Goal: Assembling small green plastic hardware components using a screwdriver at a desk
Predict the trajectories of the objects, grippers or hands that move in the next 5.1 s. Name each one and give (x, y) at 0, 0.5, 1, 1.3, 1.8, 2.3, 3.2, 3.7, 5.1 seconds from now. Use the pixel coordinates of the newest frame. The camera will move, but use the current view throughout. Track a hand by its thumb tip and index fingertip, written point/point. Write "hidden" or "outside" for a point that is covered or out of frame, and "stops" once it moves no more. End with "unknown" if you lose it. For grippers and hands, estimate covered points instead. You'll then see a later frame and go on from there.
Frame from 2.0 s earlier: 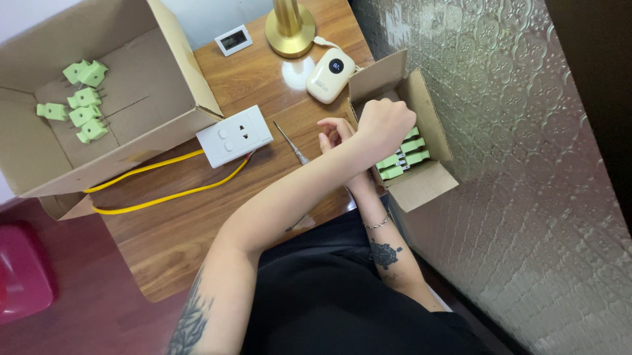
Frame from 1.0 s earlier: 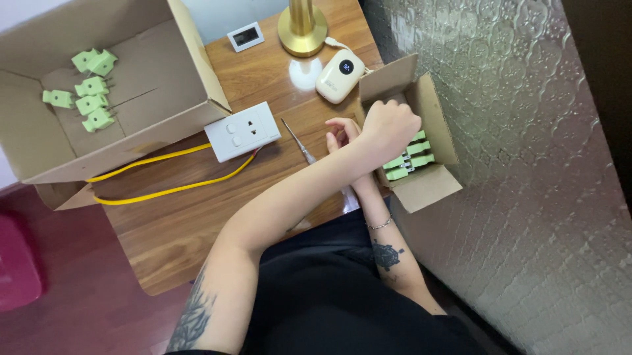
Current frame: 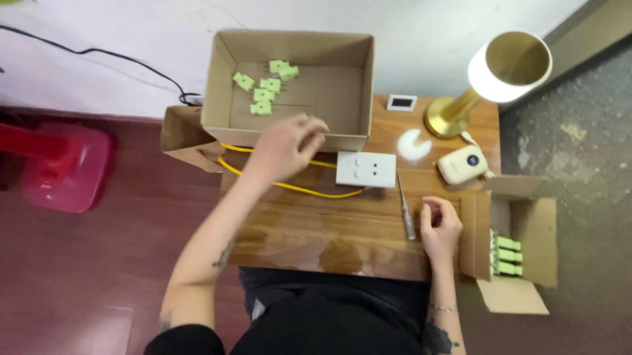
green plastic plug: (288, 73) (287, 86) (298, 80) (309, 151) (311, 198) stops
clear-handled screwdriver: (405, 209) (405, 209) (405, 209) (405, 209) (405, 209) (344, 178) (288, 208) (288, 206) (282, 223)
left hand: (320, 140)/(325, 133) (279, 88)/(279, 81) (296, 84)/(301, 76) (315, 162)/(321, 139) (324, 203)/(311, 189) stops
right hand: (427, 206)/(424, 200) (419, 215)/(416, 210) (419, 204)/(415, 200) (412, 182)/(408, 178) (385, 162)/(382, 158) (368, 180)/(379, 182) (327, 184)/(342, 180) (320, 180)/(341, 185) (327, 195)/(322, 185)

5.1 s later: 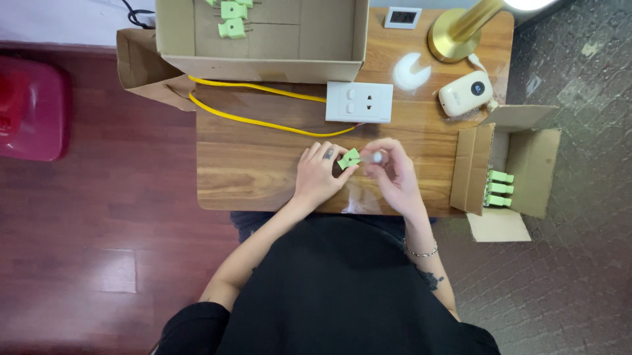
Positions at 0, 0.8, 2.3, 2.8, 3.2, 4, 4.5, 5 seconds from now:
right hand: (368, 161)/(365, 150) (363, 167)/(362, 160) (373, 154)/(355, 145) (365, 162)/(361, 156) (360, 170)/(367, 152) (353, 169)/(370, 157) (368, 155)/(356, 139) (355, 161)/(360, 149)

